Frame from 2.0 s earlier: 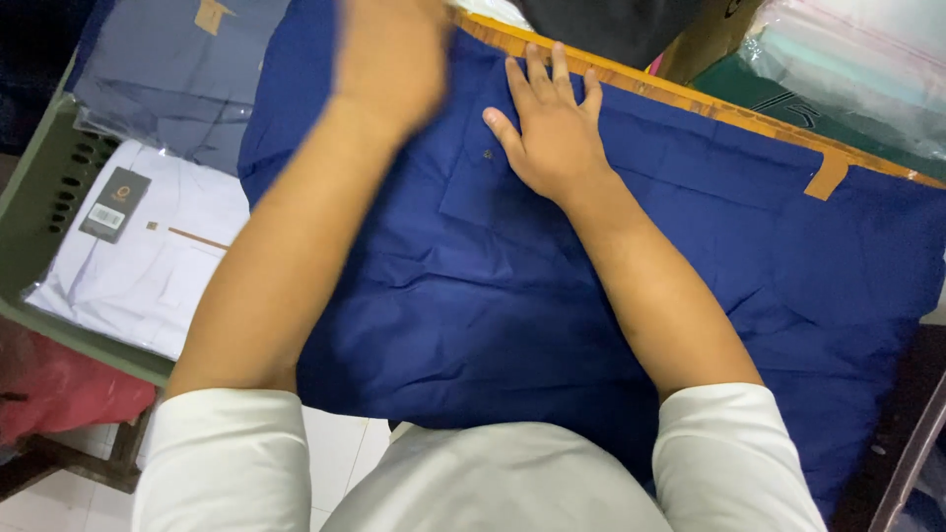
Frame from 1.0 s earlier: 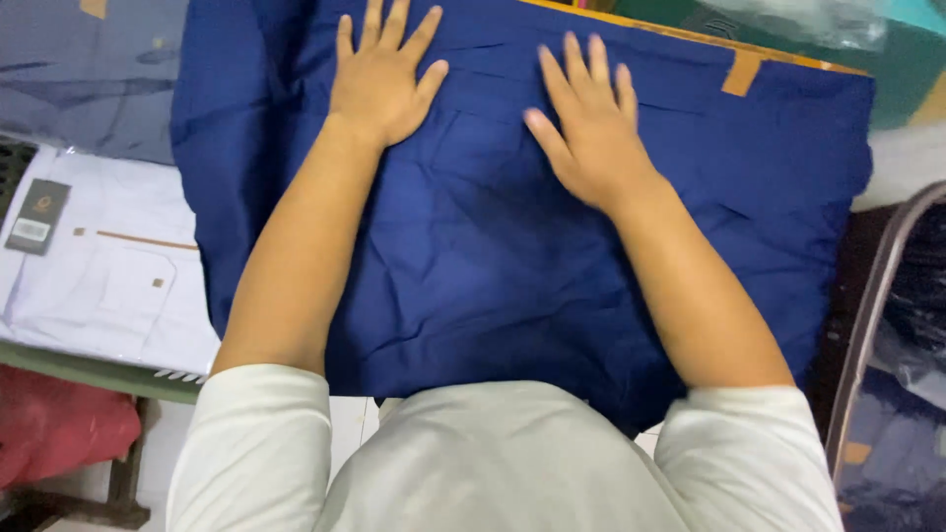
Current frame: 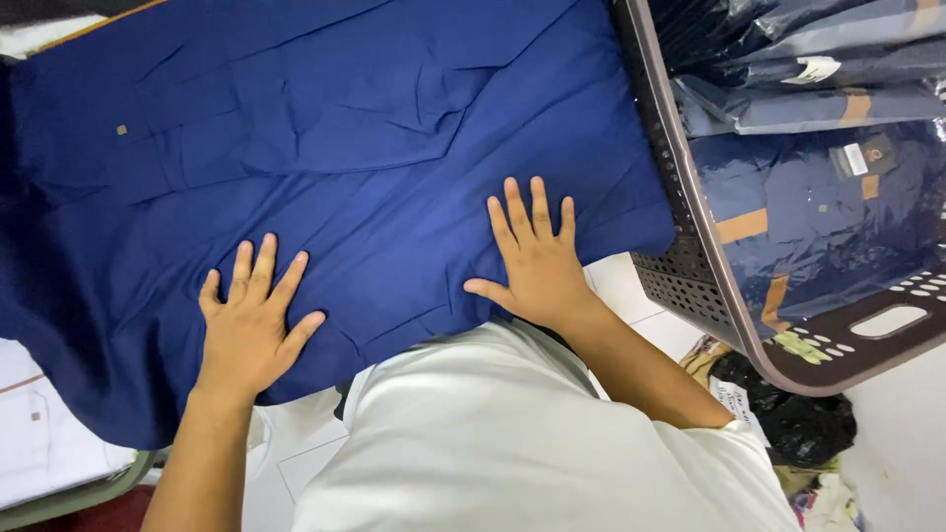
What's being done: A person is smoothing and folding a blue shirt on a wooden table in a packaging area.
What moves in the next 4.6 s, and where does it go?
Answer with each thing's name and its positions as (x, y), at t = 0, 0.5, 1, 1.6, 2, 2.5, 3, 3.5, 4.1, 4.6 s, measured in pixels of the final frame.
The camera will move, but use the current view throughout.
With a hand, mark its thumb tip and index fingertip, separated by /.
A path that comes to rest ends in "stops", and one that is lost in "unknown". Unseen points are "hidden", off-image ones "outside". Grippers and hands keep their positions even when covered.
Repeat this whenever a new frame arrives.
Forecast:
dark blue shirt: (355, 163) (329, 158) (311, 177) (299, 195) (246, 198) (274, 178) (203, 163) (200, 210) (231, 166) (230, 153)
left hand: (321, 315)/(306, 258) (319, 386)/(323, 387) (300, 394)/(296, 391) (175, 441)/(184, 442) (44, 454)/(31, 471) unknown
right hand: (465, 287)/(490, 200) (542, 299)/(503, 259) (526, 253)/(486, 251) (352, 383)/(326, 331) (359, 331)/(314, 299) (272, 174)/(294, 174) (266, 223)/(227, 200) (288, 294)/(242, 289) (170, 106)/(174, 105) (187, 82)/(202, 56)

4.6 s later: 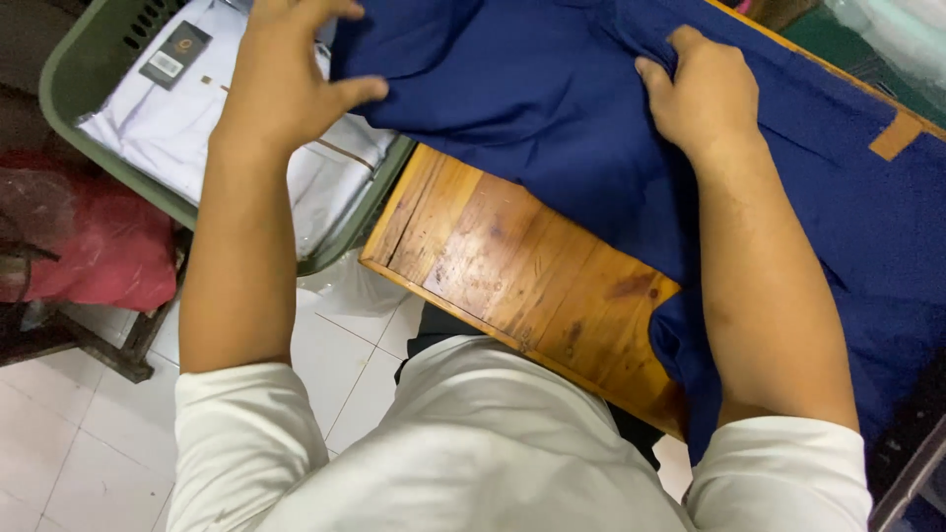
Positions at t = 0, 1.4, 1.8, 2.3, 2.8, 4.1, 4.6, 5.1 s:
dark blue shirt: (621, 148) (580, 126) (585, 126) (622, 144) (666, 150) (666, 169) (648, 172) (639, 147)
left hand: (378, 103)/(351, 21) (295, 50)/(268, 8) (293, 55)/(275, 21) unknown
right hand: (639, 61)/(665, 53) outside (559, 1)/outside (669, 108)/(689, 88) (720, 182)/(743, 139) (773, 305)/(841, 274) (773, 307)/(839, 276) (505, 46)/(496, 8)

